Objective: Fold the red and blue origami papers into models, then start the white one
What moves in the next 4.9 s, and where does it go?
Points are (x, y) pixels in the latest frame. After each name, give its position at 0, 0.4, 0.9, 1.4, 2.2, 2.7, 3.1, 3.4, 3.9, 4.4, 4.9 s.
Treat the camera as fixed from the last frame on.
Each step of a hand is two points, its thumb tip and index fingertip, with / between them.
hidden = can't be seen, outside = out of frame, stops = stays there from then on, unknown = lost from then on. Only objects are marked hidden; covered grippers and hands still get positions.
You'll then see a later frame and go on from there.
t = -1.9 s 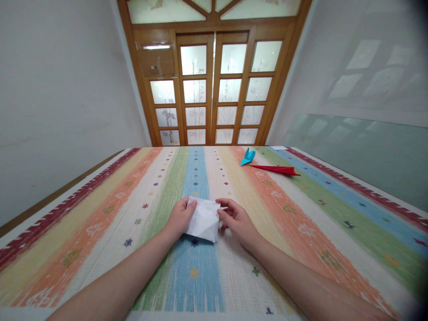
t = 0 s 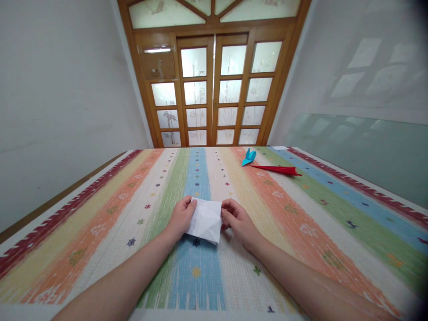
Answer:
white origami paper: (205, 220) (206, 221) (212, 221) (204, 223) (216, 210) (214, 210) (212, 211) (210, 215) (215, 224) (220, 231) (220, 232)
left hand: (198, 201)/(198, 207) (199, 201)/(199, 207) (205, 206)/(205, 205) (200, 201)/(200, 204) (205, 207)/(205, 203) (206, 208)/(208, 200) (204, 210)/(206, 201) (198, 219)/(208, 209) (205, 222)/(208, 226) (208, 225)/(215, 217) (209, 225)/(216, 217)
right hand: (220, 209)/(220, 210) (215, 215)/(218, 213) (221, 212)/(218, 209) (219, 214)/(211, 211) (221, 209)/(222, 201) (228, 202)/(225, 197) (221, 213)/(224, 190) (227, 217)/(219, 215) (229, 217)/(220, 210) (226, 215)/(226, 215) (222, 219)/(214, 216)

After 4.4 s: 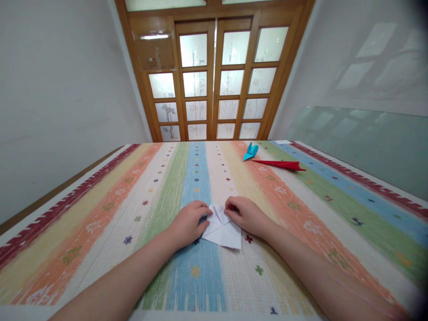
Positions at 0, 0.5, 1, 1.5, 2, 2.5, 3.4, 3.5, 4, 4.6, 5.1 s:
white origami paper: (221, 228) (220, 230) (220, 230) (222, 232) (224, 228) (223, 228) (217, 223) (216, 221) (215, 203) (208, 234) (209, 240)
left hand: (208, 223)/(215, 215) (209, 222)/(216, 214) (210, 223)/(217, 214) (213, 232)/(218, 214) (208, 236)/(218, 217) (199, 239)/(220, 221) (211, 241)/(223, 219) (208, 233)/(223, 220) (212, 211)/(212, 208) (200, 219)/(211, 215) (199, 212)/(211, 202)
right hand: (227, 212)/(227, 213) (223, 216)/(214, 213) (222, 219)/(212, 216) (225, 222)/(215, 210) (241, 214)/(231, 201) (239, 219)/(224, 210) (236, 223)/(221, 223) (235, 221)/(221, 223) (225, 207)/(221, 216) (222, 224)/(214, 203) (225, 227)/(215, 231)

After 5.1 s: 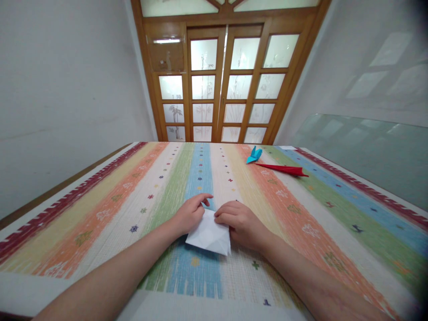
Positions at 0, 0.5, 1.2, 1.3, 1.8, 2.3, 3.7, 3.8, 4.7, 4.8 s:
white origami paper: (209, 234) (226, 219) (219, 209) (219, 209) (217, 209) (217, 209) (221, 209) (221, 209) (217, 213) (217, 214)
left hand: (202, 208)/(213, 199) (213, 234)/(221, 223) (210, 220)/(218, 212) (210, 220)/(217, 213) (211, 221)/(217, 209) (212, 220)/(219, 217) (214, 226)/(220, 215) (213, 226)/(220, 214) (212, 221)/(215, 209) (212, 222)/(216, 212)
right hand: (225, 223)/(216, 226) (236, 217)/(228, 217) (229, 208)/(223, 202) (229, 208)/(223, 206) (227, 212)/(217, 207) (227, 213)/(216, 207) (233, 210)/(219, 203) (232, 210)/(219, 203) (227, 213)/(217, 211) (227, 214)/(217, 213)

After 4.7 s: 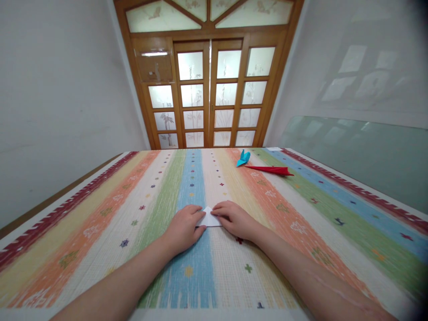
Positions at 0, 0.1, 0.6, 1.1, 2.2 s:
white origami paper: (209, 218) (209, 220) (212, 220) (208, 209) (205, 207)
left hand: (204, 227)/(207, 215) (205, 228)/(208, 217) (202, 221)/(210, 220) (199, 208)/(205, 206) (199, 207)/(199, 211)
right hand: (219, 217)/(209, 216) (219, 219)/(209, 218) (227, 216)/(215, 218) (215, 213)/(211, 215) (212, 209)/(209, 209)

